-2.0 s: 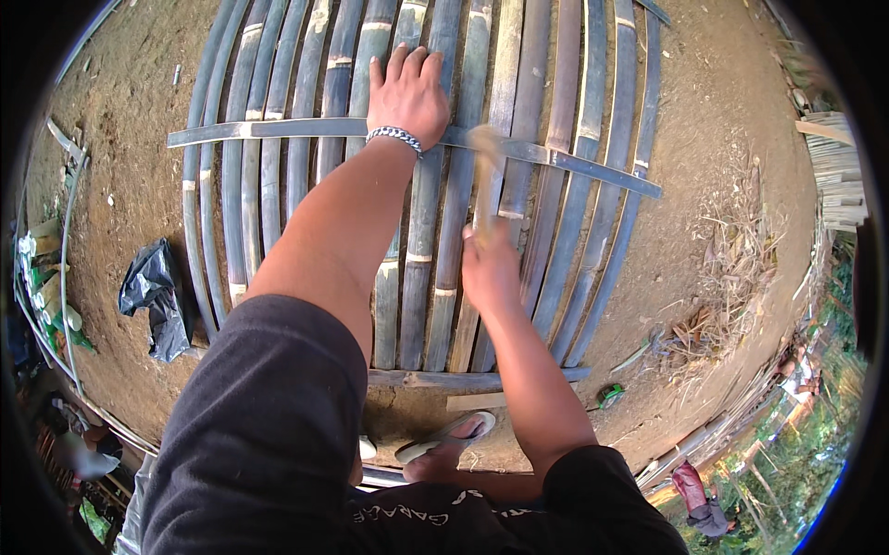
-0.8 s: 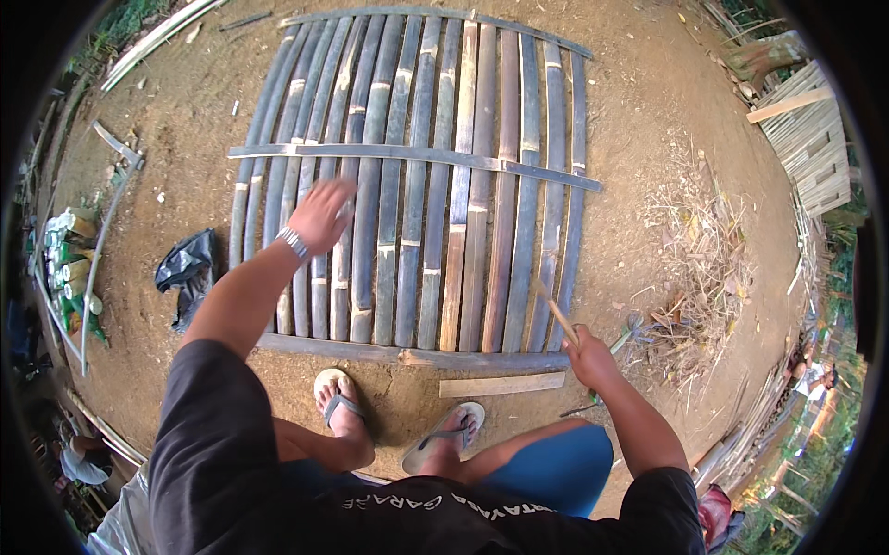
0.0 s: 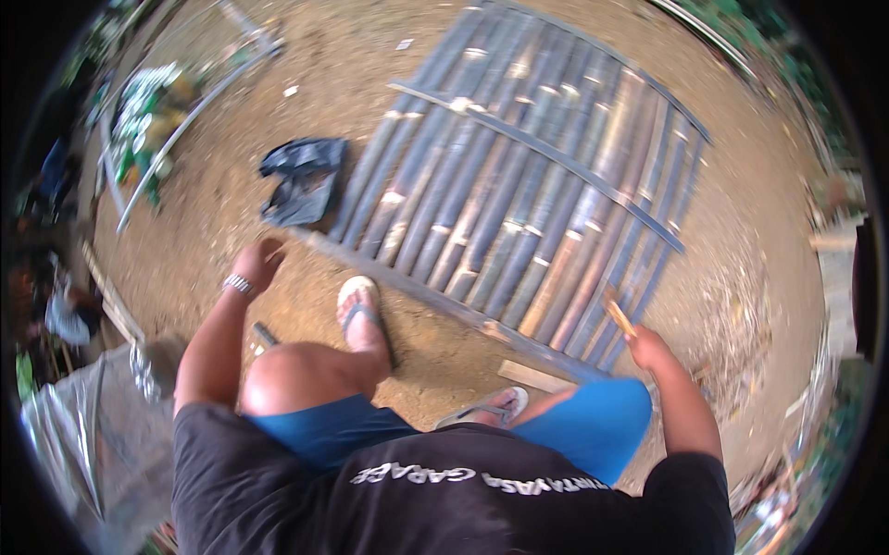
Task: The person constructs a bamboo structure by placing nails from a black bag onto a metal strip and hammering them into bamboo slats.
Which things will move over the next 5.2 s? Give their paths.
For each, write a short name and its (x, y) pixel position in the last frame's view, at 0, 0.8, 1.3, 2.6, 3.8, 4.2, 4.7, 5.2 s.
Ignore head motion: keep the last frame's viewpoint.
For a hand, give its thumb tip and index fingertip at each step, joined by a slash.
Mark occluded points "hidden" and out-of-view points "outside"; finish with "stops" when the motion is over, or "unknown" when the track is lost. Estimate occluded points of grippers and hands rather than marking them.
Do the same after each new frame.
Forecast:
hatchet with wooden handle: (618, 312) (610, 314) (609, 316) (549, 301) (574, 189) (587, 183) (579, 202) (571, 181)
left hand: (282, 255)/(278, 247) (310, 189)/(306, 185) (300, 188)/(300, 188) (559, 149)/(557, 147) (554, 157)/(560, 154) (550, 140)/(569, 128) stops
right hand: (625, 335)/(629, 335) (616, 340)/(620, 339) (613, 348)/(619, 345) (531, 328)/(537, 327) (554, 213)/(571, 210) (559, 200)/(579, 196) (548, 209)/(561, 208) (550, 205)/(559, 213)

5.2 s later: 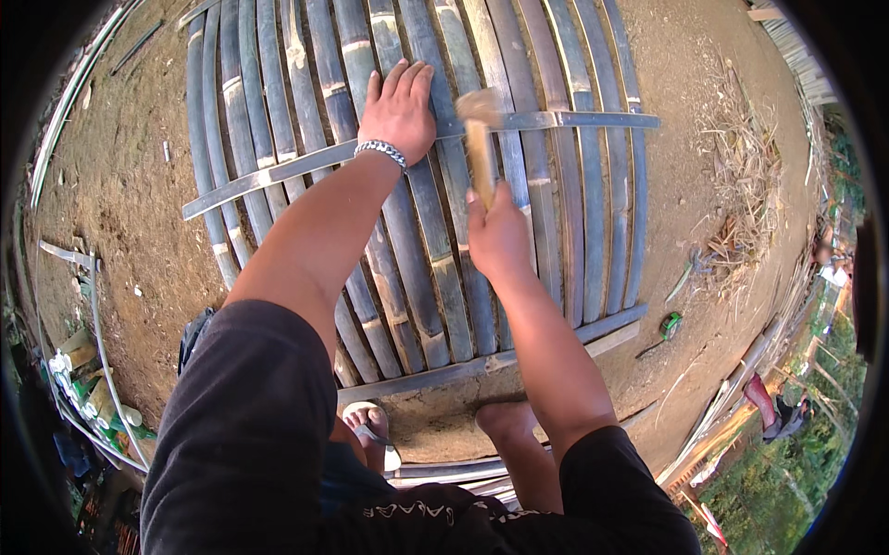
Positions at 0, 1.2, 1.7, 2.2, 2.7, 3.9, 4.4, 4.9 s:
hatchet with wooden handle: (479, 142) (449, 308) (415, 292) (420, 298) (440, 289) (336, 284) (356, 289) (483, 271)
small nail: hidden hidden hidden hidden hidden (333, 365) (366, 352) (384, 242)
left hand: (417, 106)/(425, 67) (277, 258)/(279, 224) (232, 364)/(226, 359) (222, 344)/(207, 345) (228, 348)/(225, 341) (335, 367)/(331, 370) (366, 362)/(364, 353) (383, 176)/(374, 177)
right hand: (474, 198)/(491, 192) (455, 352)/(472, 338) (431, 340)/(446, 313) (434, 344)/(451, 317) (444, 339)/(458, 319) (342, 358)/(350, 341) (370, 357)/(383, 333) (458, 330)/(472, 324)

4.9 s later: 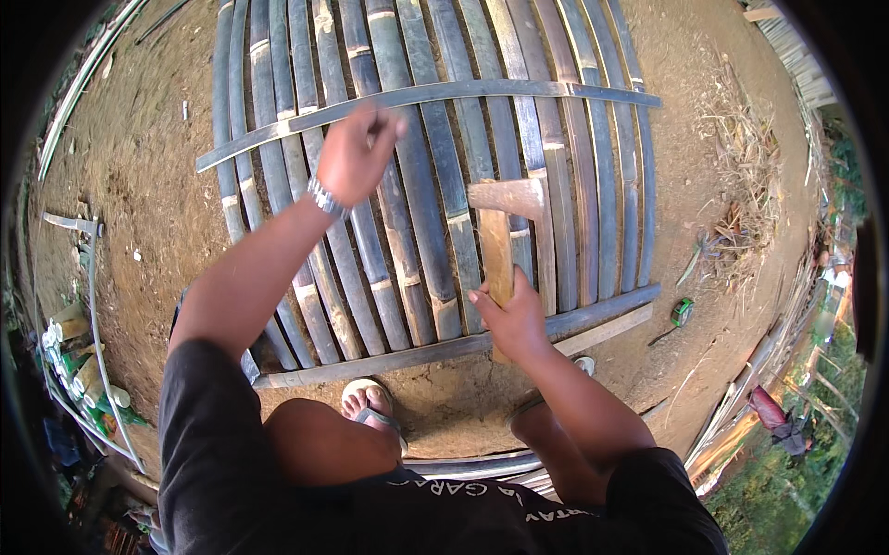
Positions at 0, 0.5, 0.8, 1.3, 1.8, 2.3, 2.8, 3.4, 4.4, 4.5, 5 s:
hatchet with wooden handle: (496, 233) (496, 247) (515, 164) (501, 170) (484, 144) (460, 108) (485, 112) (477, 120) (454, 117) (463, 105) (562, 138)
small nail: (397, 197) (429, 85) (430, 94) (433, 88) (434, 91) (430, 95) (436, 93) hidden hidden hidden hidden
left hand: (401, 127)/(390, 130) (426, 79)/(421, 77) (425, 92)/(422, 92) (427, 89)/(425, 87) (424, 92)/(421, 91) (425, 94)/(419, 93) (420, 90)/(423, 88) (384, 59)/(377, 38) (383, 68)/(385, 39) stops
right hand: (471, 294)/(485, 290) (471, 301)/(484, 301) (483, 218)/(496, 219) (472, 222)/(483, 221) (475, 199)/(488, 188) (478, 163)/(486, 134) (486, 167)/(501, 147) (479, 171)/(500, 164) (467, 163)/(484, 157) (471, 157)/(486, 153) (476, 150)/(489, 148)

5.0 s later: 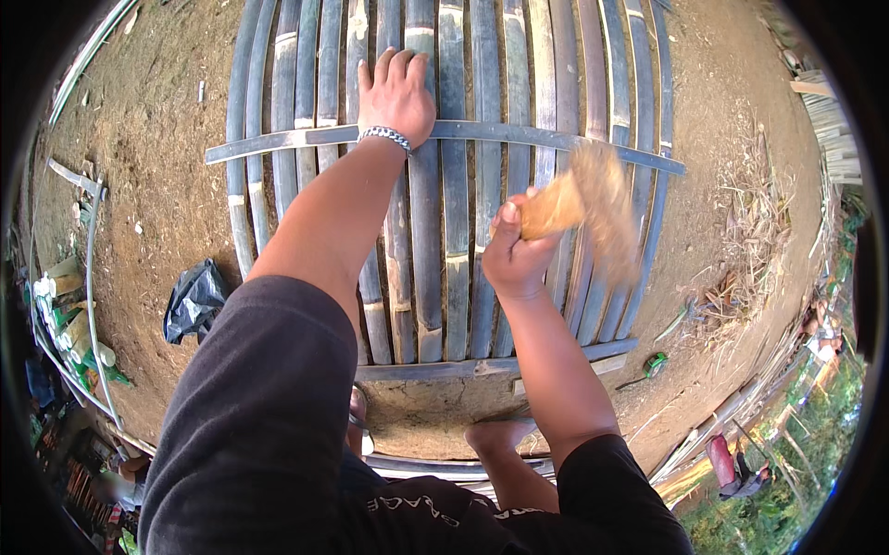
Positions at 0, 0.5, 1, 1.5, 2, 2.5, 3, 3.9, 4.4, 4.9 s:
hatchet with wooden handle: (576, 205) (510, 232) (433, 310) (425, 258) (426, 275) (415, 281) (428, 268) (482, 282) (479, 219) (451, 145)
left hand: (416, 84)/(421, 53) (417, 78)/(423, 48) (221, 311)/(216, 303) (217, 313)/(216, 306) (225, 296)/(222, 290) (216, 307)/(214, 304) (250, 317)/(248, 306) (421, 110)/(411, 107) (424, 119)/(419, 117) (426, 120)/(421, 116)
right hand: (490, 201)/(504, 197) (490, 282)/(508, 280) (446, 353)/(462, 333) (426, 306)/(437, 288) (424, 323)/(437, 310) (410, 331)/(423, 317) (423, 323)/(439, 308) (452, 329)/(460, 323) (455, 279)/(468, 265) (456, 202)/(476, 172)

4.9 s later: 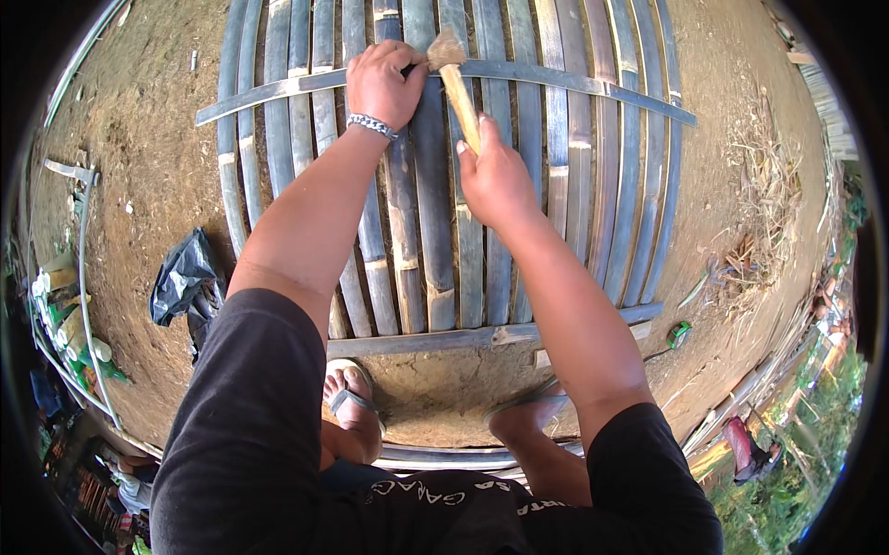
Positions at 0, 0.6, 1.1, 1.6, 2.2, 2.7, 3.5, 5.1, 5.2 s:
hatchet with wooden handle: (454, 83) (480, 84) (485, 113) (459, 93) (518, 58) (553, 115) (496, 234) (488, 259) (492, 259)
left hand: (426, 65)/(420, 62) (419, 61)/(413, 47) (376, 27)/(365, 4) (376, 30)/(369, 6) (374, 32)/(367, 7) (376, 29)/(368, 3) (349, 36)/(332, 10) (218, 286)/(217, 286) (215, 286)/(215, 286)
right hand: (463, 142)/(482, 112) (485, 145)/(506, 122) (483, 167)/(502, 153) (467, 151)/(487, 130) (479, 130)/(497, 127) (465, 139)/(489, 131) (486, 289)/(504, 284) (466, 311)/(483, 301) (468, 311)/(484, 301)

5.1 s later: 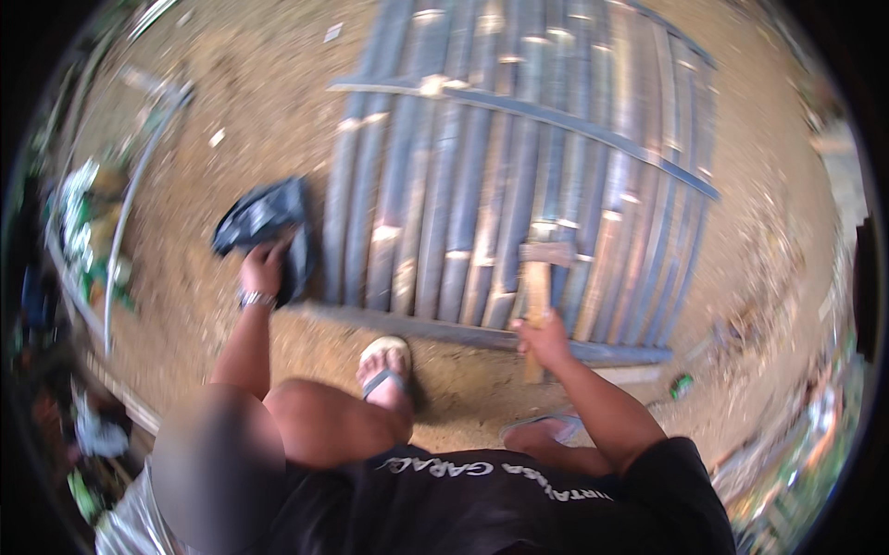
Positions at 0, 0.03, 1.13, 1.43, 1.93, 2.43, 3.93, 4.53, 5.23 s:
hatchet with wooden handle: (539, 280) (542, 280) (548, 279) (547, 279) (533, 280) (528, 284) (528, 124) (547, 126) (519, 136)
small nail: hidden hidden hidden hidden (365, 177) (504, 102) (507, 106) (514, 109) hidden
left hand: (277, 247)/(273, 249) (274, 246)/(272, 248) (280, 237)/(274, 232) (265, 244)/(263, 242) (362, 181)/(359, 175) (501, 96)/(493, 93) (500, 107)/(498, 105) (469, 58)/(459, 39) (470, 65)/(469, 44)
right hand: (513, 322)/(526, 317) (514, 321)/(528, 317) (521, 319)/(535, 315) (519, 320)/(532, 316) (511, 323)/(524, 312) (508, 326)/(522, 318) (527, 183)/(546, 158) (537, 168)/(556, 166) (517, 189)/(532, 176)

